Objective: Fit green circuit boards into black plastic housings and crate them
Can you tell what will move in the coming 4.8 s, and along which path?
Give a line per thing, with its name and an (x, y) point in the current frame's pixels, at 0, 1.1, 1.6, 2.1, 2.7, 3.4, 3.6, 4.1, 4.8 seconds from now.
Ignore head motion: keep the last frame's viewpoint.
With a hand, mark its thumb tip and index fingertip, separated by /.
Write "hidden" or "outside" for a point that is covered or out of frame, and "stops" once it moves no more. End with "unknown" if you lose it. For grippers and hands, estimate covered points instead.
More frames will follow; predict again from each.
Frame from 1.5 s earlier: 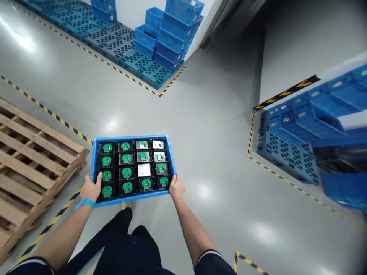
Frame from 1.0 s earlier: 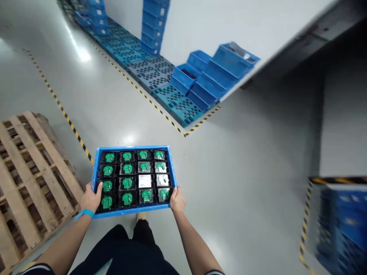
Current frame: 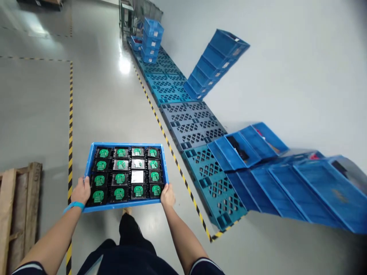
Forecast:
blue crate of black housings with green circuit boards: (127, 176) (120, 68) (116, 37) (110, 24) (104, 11) outside outside outside outside
left hand: (88, 175)/(85, 176) (101, 65)/(98, 68) (99, 40)/(97, 42) (96, 22)/(94, 24) (92, 8)/(91, 11) outside outside outside outside
right hand: (168, 184)/(166, 185) (141, 69)/(142, 75) unknown

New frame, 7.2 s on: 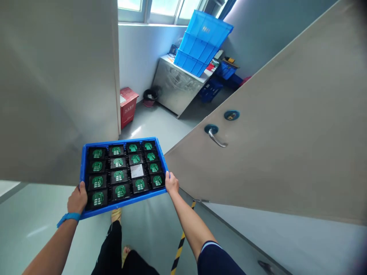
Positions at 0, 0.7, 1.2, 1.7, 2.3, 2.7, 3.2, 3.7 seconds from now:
blue crate of black housings with green circuit boards: (124, 174) (148, 126) (165, 113) (188, 111) (218, 105) (232, 101) (245, 95) (254, 89)
left hand: (82, 182)/(82, 187) (125, 113)/(123, 119) (152, 98)/(149, 101) unknown
right hand: (166, 173)/(167, 178) (176, 143)/(172, 148) (182, 131)/(177, 137) (202, 123)/(197, 127) (232, 118)/(228, 122) (247, 112)/(242, 115) (260, 104)/(256, 108) (269, 96)/(265, 99)

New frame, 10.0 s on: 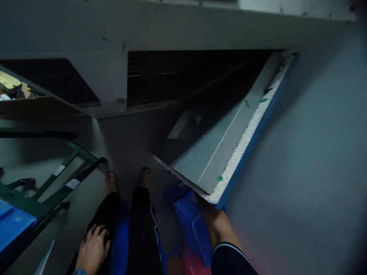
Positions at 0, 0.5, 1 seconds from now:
grey metal oven door with blue edge and white seal: hidden (232, 143) (251, 144)
left hand: (103, 241)/(107, 235) (114, 243)/(116, 237) (117, 246)/(119, 237)

